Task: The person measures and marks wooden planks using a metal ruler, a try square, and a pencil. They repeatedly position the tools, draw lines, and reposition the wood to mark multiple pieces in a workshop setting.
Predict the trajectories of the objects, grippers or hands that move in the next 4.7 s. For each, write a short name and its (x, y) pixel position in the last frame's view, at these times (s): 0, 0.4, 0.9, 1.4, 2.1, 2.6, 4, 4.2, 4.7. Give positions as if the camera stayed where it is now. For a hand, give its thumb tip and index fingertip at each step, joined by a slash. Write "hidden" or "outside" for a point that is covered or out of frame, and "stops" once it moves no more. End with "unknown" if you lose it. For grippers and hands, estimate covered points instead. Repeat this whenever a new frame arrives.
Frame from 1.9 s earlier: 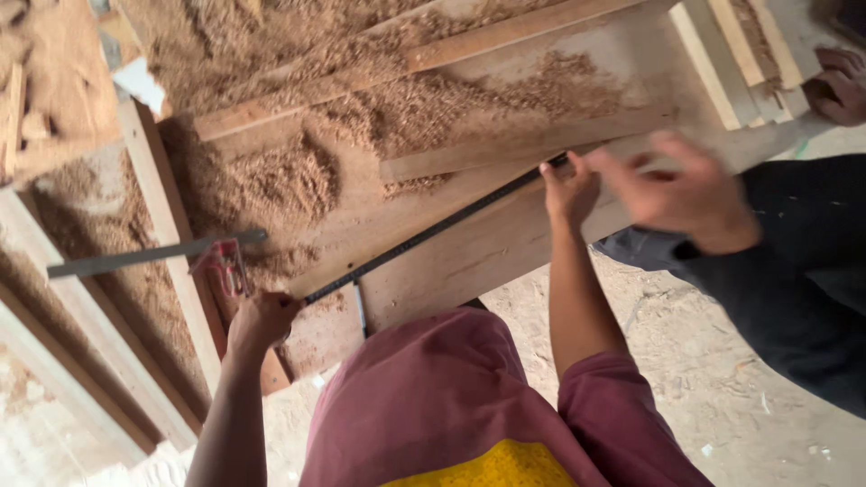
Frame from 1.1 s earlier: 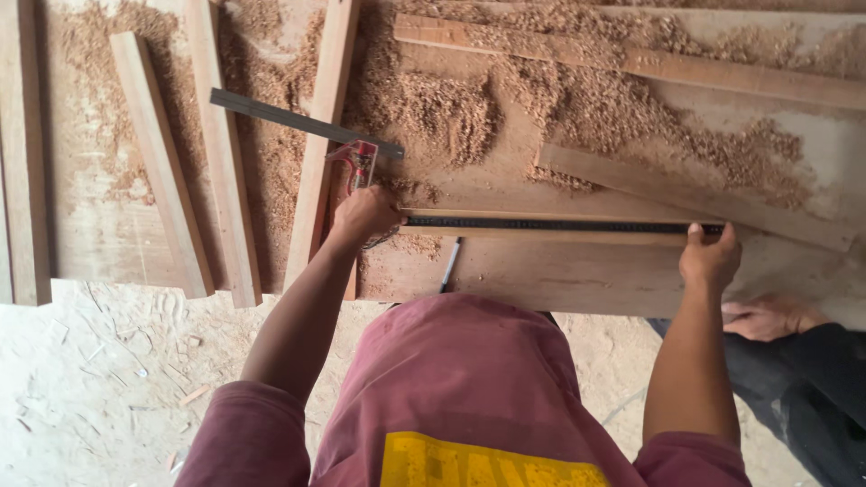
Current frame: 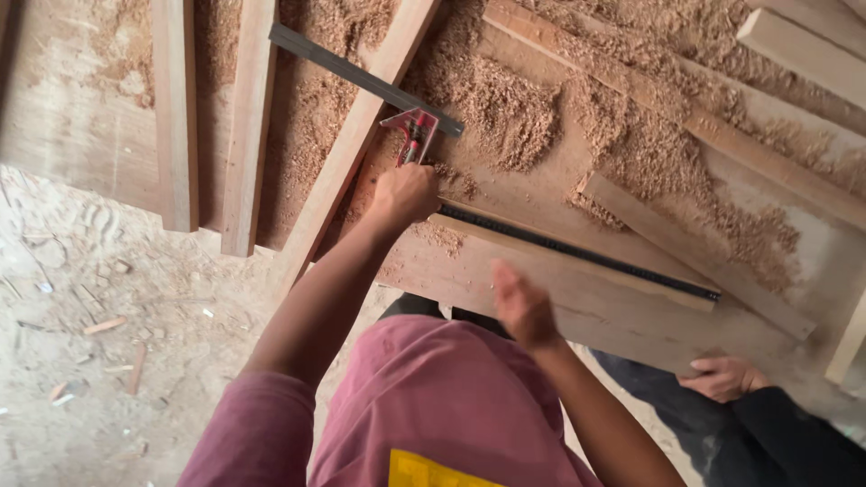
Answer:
orange tape measure with black blade: (422, 199) (427, 201) (425, 206) (432, 208) (433, 211) (417, 265) (358, 208) (368, 190) (375, 201)
gray pen: (487, 234) (506, 200) (504, 209) (503, 209) (504, 209) (546, 264) (439, 124) (444, 126) (543, 226)
combination square with red head: (406, 118) (406, 118) (406, 118) (406, 118) (406, 118) (406, 118) (404, 104) (406, 111) (493, 260)
left hand: (426, 190)/(421, 196) (431, 186)/(429, 190) (426, 196)/(419, 201) (428, 195)/(426, 198) (428, 190)/(425, 197) (430, 264)/(425, 268) (374, 197)/(356, 181) (391, 187)/(359, 160) (491, 260)/(479, 220)
right hand: (493, 279)/(493, 263) (473, 186)/(468, 187) (467, 201)/(476, 210) (465, 204)/(476, 212) (467, 206)/(479, 214) (514, 266)/(524, 239) (409, 116)/(430, 94) (414, 116)/(433, 100) (491, 236)/(504, 218)

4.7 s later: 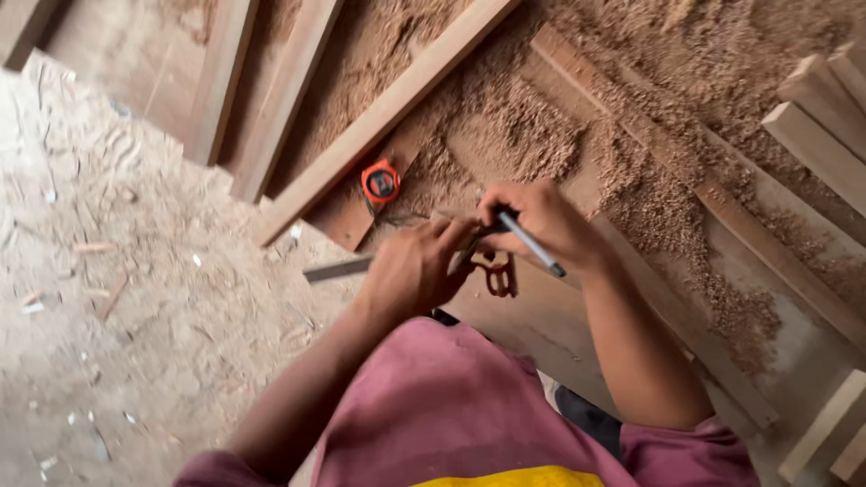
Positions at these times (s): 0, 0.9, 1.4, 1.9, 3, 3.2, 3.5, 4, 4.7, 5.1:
gray pen: (529, 242) (490, 241) (485, 242) (482, 244) (477, 250) (479, 246) stops
combination square with red head: (474, 260) (462, 242) (459, 241) (460, 242) (455, 243) (454, 241) (455, 240) (453, 240) (447, 240) (445, 240)
left hand: (471, 260)/(470, 218) (450, 260)/(421, 219) (454, 251)/(428, 215) (451, 250)/(430, 215) (451, 248)/(429, 213) (450, 247)/(425, 216) stops
right hand: (479, 239)/(495, 225) (460, 229)/(461, 217) (457, 230)/(462, 215) (454, 232)/(460, 216) (450, 232)/(457, 212) (452, 230)/(458, 213) (456, 224)/(460, 211) (455, 224)/(459, 213) (453, 227)/(456, 213) (448, 228)/(453, 215)

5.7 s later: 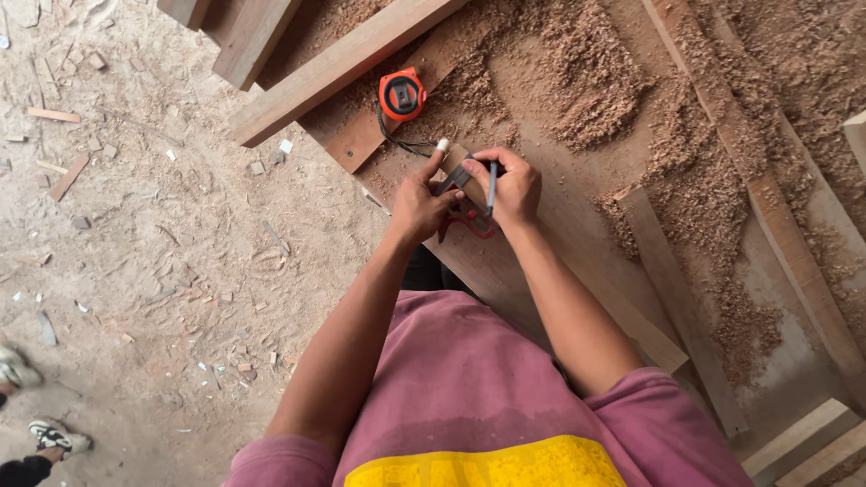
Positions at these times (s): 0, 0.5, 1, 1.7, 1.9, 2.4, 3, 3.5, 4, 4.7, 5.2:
orange tape measure with black blade: (402, 95) (402, 95) (402, 95) (402, 95) (402, 95) (399, 85) (498, 276) (462, 254) (432, 168) (386, 134) (390, 120)
gray pen: (491, 188) (494, 191) (486, 192) (569, 228) (551, 239) (553, 236) (539, 280) (694, 379) (678, 389) (647, 372) (653, 375)
combination square with red head: (456, 189) (457, 191) (454, 188) (543, 131) (567, 134) (566, 124) stops
short pale wooden plank with a knot: (568, 258) (568, 258) (568, 258) (580, 273) (578, 270) (566, 272) (538, 259) stops
left hand: (459, 197)/(440, 146) (462, 198)/(445, 144) (458, 196)/(444, 146) (577, 122)/(606, 118) (608, 127)/(637, 123) (428, 99)/(392, 46) (501, 299)/(509, 255) (453, 258)/(455, 247) (437, 176)/(419, 164) (409, 153)/(388, 138) (410, 133)/(400, 129)
right hand: (465, 160)/(477, 157) (466, 161)/(477, 156) (464, 159)/(476, 155) (556, 187)/(569, 175) (547, 208)/(563, 193) (550, 214)/(558, 206) (508, 253)/(502, 246) (654, 343)/(657, 346) (676, 365)/(670, 369) (653, 343)/(649, 355) (662, 342)/(658, 357)

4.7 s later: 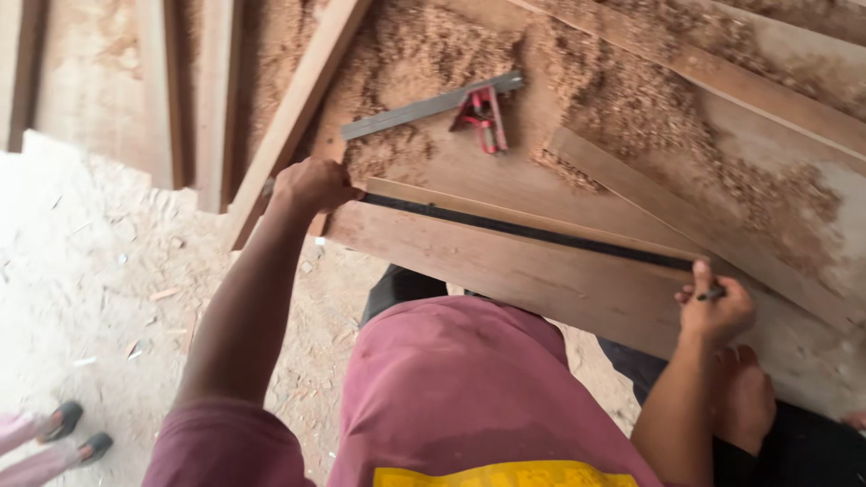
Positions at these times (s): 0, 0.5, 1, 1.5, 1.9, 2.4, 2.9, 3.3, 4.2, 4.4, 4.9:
orange tape measure with black blade: (336, 191) (339, 178) (352, 186) (352, 187) (356, 189) (357, 190) (358, 193) (361, 197) stops
gray pen: (710, 294) (716, 294) (725, 295) (708, 295) (701, 290) (641, 284) (409, 245) (424, 224) (421, 222) (420, 221) (428, 223)
left hand: (363, 196)/(347, 193) (362, 181)/(356, 181) (363, 184)/(368, 187) (365, 193)/(366, 192) (368, 196)/(363, 197) (375, 197)/(369, 198) (369, 189)/(365, 196) (367, 189)/(358, 199) (373, 196)/(363, 193) (375, 194)/(366, 189) (375, 192)/(365, 181)
right hand: (699, 261)/(704, 275) (707, 254)/(712, 273) (714, 259)/(717, 272) (703, 260)/(707, 268) (690, 265)/(709, 277) (651, 254)/(664, 252) (389, 216)/(398, 211) (385, 206)/(394, 212) stops

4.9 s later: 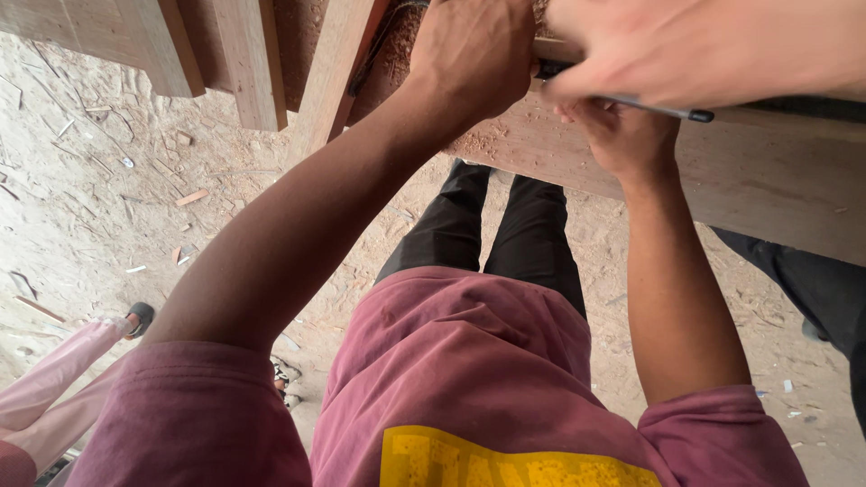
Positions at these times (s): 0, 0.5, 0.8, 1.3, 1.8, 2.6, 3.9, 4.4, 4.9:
orange tape measure with black blade: (507, 65) (502, 61) (476, 64) (476, 63) (479, 68) (482, 71) (505, 141) (513, 237) (501, 232)
gray pen: (649, 107) (657, 84) (645, 73) (650, 68) (655, 67) (657, 68) (737, 196) (543, 281) outside
left hand: (526, 51)/(507, 30) (510, 39)/(499, 34) (532, 60)/(515, 57) (537, 62)/(512, 57) (541, 59)/(519, 62) (541, 64)/(518, 65) (524, 134)/(516, 143) (503, 241)/(506, 195) (495, 200)/(493, 187)
right hand: (557, 88)/(561, 92) (581, 56)/(586, 72) (567, 54)/(578, 66) (567, 49)/(580, 62) (571, 51)/(585, 63) (575, 54)/(589, 64) (680, 174)/(706, 141) (520, 253)/(507, 237) outside

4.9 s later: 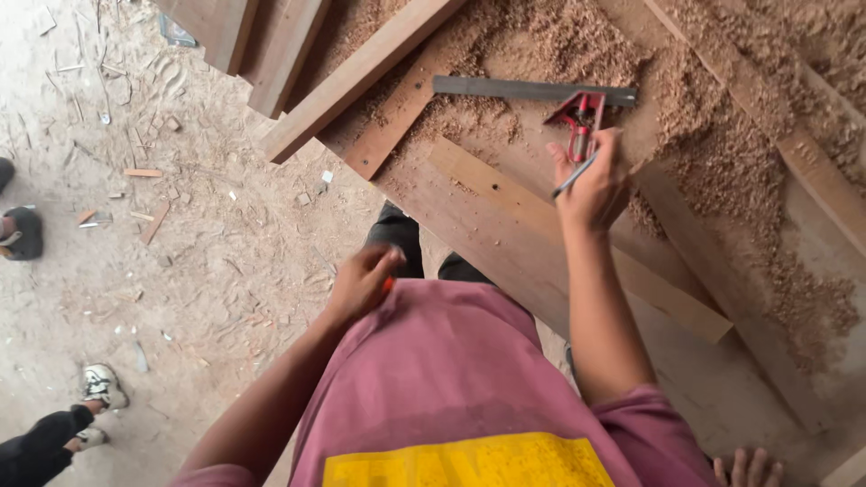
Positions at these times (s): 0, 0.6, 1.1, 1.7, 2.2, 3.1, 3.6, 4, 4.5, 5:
orange tape measure with black blade: (384, 277) (356, 5) hidden hidden hidden hidden hidden hidden hidden hidden
gray pen: (575, 173) (624, 172) (507, 238) (498, 202) (499, 190) (512, 194) (505, 194) (504, 193) (506, 195) (509, 188)
combination square with red head: (578, 106) (607, 107) (458, 190) (446, 173) stops
left hand: (389, 248)/(393, 243) (409, 27)/outside (474, 236)/(450, 186) (461, 198)/(452, 180) (465, 199)/(459, 184) (461, 179)/(449, 152) (463, 179)/(450, 158) (462, 178)/(449, 157) (463, 179)/(451, 156) (464, 178)/(449, 148)
right hand: (541, 146)/(583, 136) (619, 143)/(648, 133) (498, 218)/(505, 211) (474, 204)/(492, 172) (470, 178)/(477, 159) (475, 183)/(493, 159) stops

